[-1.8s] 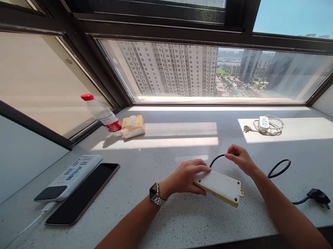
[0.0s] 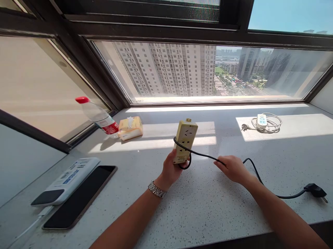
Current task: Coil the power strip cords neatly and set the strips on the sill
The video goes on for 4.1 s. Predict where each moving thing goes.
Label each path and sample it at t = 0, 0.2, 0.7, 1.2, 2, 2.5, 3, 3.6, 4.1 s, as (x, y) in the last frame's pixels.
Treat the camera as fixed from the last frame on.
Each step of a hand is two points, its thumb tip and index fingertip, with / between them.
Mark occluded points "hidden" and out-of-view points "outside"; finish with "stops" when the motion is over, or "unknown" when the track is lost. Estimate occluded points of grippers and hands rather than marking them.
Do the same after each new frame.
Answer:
yellow power strip with black cord: (185, 142) (192, 152) (199, 151) (193, 149) (181, 143) (198, 161) (227, 171) stops
small white power strip with gray cord: (262, 121) (262, 121) (262, 121) (262, 121) (262, 121) (262, 121) (262, 121) (252, 120) (238, 125)
left hand: (177, 149)/(187, 148) (179, 157)/(194, 158) (190, 159)/(198, 157) (186, 157)/(190, 152) (183, 143)/(186, 147) (202, 166)/(200, 170) (234, 184)/(221, 191) (221, 175)/(215, 173) (218, 149)/(216, 138)
right hand: (215, 161)/(221, 169) (218, 158)/(230, 166) (220, 160)/(223, 165) (238, 142)/(238, 151) (224, 158)/(224, 156) (247, 140)/(247, 140) (247, 131)/(249, 125) (244, 131)/(244, 128) (226, 145)/(222, 142)

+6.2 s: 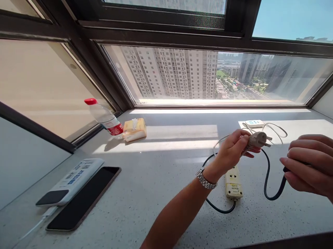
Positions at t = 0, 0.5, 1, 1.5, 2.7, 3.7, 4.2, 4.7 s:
yellow power strip with black cord: (233, 179) (233, 179) (233, 179) (245, 162) (246, 162) (245, 170) (252, 122) (253, 146)
left hand: (249, 132)/(248, 135) (224, 123)/(225, 130) unknown
right hand: (285, 175)/(290, 175) (229, 145)/(233, 109) (226, 165)/(228, 164) (254, 131)/(256, 131) (251, 126)/(257, 133) (211, 143)/(220, 144) (244, 98)/(249, 103) (243, 125)/(249, 129)

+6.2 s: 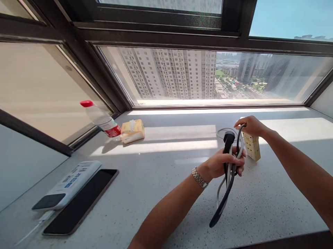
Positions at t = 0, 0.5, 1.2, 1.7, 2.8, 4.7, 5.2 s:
yellow power strip with black cord: (252, 145) (249, 146) (243, 147) stops
left hand: (238, 161)/(244, 156) (225, 133)/(222, 134) (221, 135)/(222, 136) (205, 138)/(207, 139) (137, 101)/(153, 114) (110, 110)/(142, 130) (240, 159)/(233, 165)
right hand: (237, 127)/(235, 128) (222, 139)/(225, 139) (225, 134)/(226, 140) (210, 136)/(209, 147) (206, 149)/(214, 140) (248, 143)/(242, 145) (229, 126)/(235, 133)

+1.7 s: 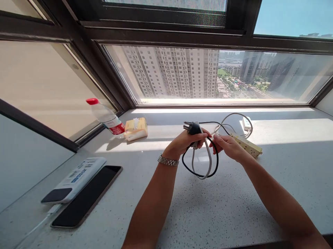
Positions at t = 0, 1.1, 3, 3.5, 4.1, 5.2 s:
yellow power strip with black cord: (247, 145) (247, 145) (247, 145) (247, 145) (247, 145) (276, 168)
small white power strip with gray cord: (247, 124) (247, 124) (247, 124) (247, 124) (247, 124) (238, 130)
left hand: (208, 136)/(209, 138) (142, 98)/(157, 112) (117, 106)/(147, 127) (243, 158)/(236, 165) (217, 126)/(221, 126) (153, 128)/(145, 146)
right hand: (213, 134)/(211, 146) (208, 148)/(216, 139) (252, 142)/(245, 144) (232, 125)/(238, 132) (222, 128)/(221, 137) (215, 149)/(226, 147)

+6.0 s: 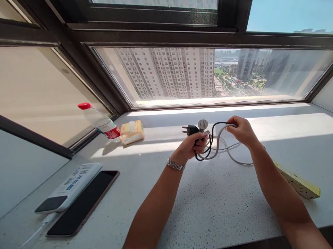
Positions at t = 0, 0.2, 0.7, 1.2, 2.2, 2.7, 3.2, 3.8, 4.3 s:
yellow power strip with black cord: (296, 182) (296, 182) (296, 182) (296, 182) (288, 183) (271, 179) (237, 176) stops
left hand: (209, 135)/(202, 142) (196, 128)/(190, 134) (107, 108)/(118, 106) (124, 116)/(143, 112) (230, 135)/(231, 150) (212, 127)/(210, 135) (215, 131)/(209, 138) (228, 154)/(224, 149) (219, 138)/(215, 138)
right hand: (227, 127)/(228, 128) (227, 129)/(230, 130) (223, 140)/(229, 149) (227, 146)/(235, 154) (226, 126)/(234, 136) (209, 142)/(208, 142) (214, 134)/(218, 120) (224, 128)/(233, 113) (235, 118)/(245, 108)

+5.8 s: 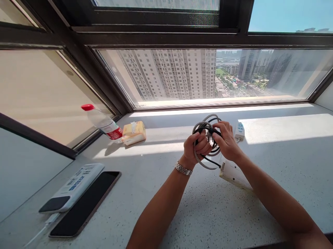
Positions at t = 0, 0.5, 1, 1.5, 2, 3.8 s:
small white power strip with gray cord: (240, 131) (240, 131) (240, 131) (240, 131) (240, 131) (205, 127)
left hand: (200, 133)/(197, 142) (202, 135)/(199, 144) (224, 140)/(214, 131) (217, 135)/(212, 133) (217, 135)/(213, 129) (161, 116)/(159, 116)
right hand: (213, 134)/(210, 130) (215, 131)/(211, 131) (219, 128)/(223, 129) (222, 141)/(217, 128) (220, 137)/(223, 134) (200, 138)/(213, 124)

